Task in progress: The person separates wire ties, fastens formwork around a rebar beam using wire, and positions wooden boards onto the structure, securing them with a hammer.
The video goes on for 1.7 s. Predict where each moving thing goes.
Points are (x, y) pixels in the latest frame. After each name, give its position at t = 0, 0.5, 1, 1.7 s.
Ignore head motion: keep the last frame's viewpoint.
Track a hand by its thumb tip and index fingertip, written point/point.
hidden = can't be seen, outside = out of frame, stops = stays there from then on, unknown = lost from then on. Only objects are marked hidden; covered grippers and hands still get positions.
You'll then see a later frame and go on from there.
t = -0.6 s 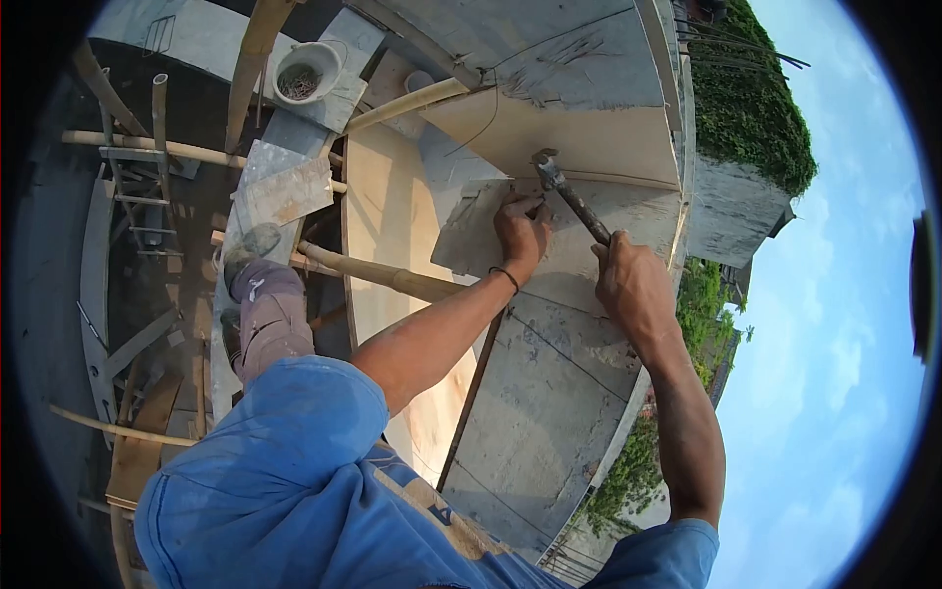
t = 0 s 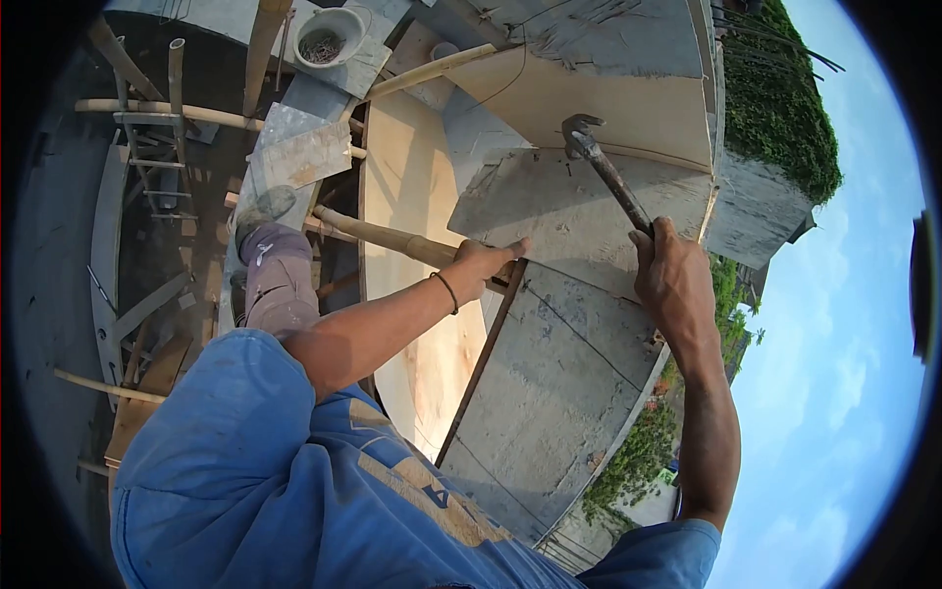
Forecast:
claw hammer: (609, 177) (581, 157) (584, 141) (577, 135)
left hand: (524, 236)/(489, 250) (538, 231)/(517, 248) (535, 238)/(507, 254) (534, 237)/(508, 254)
right hand: (639, 232)/(657, 243) (622, 219)/(643, 228) (618, 215)/(640, 223) (616, 202)/(638, 213)

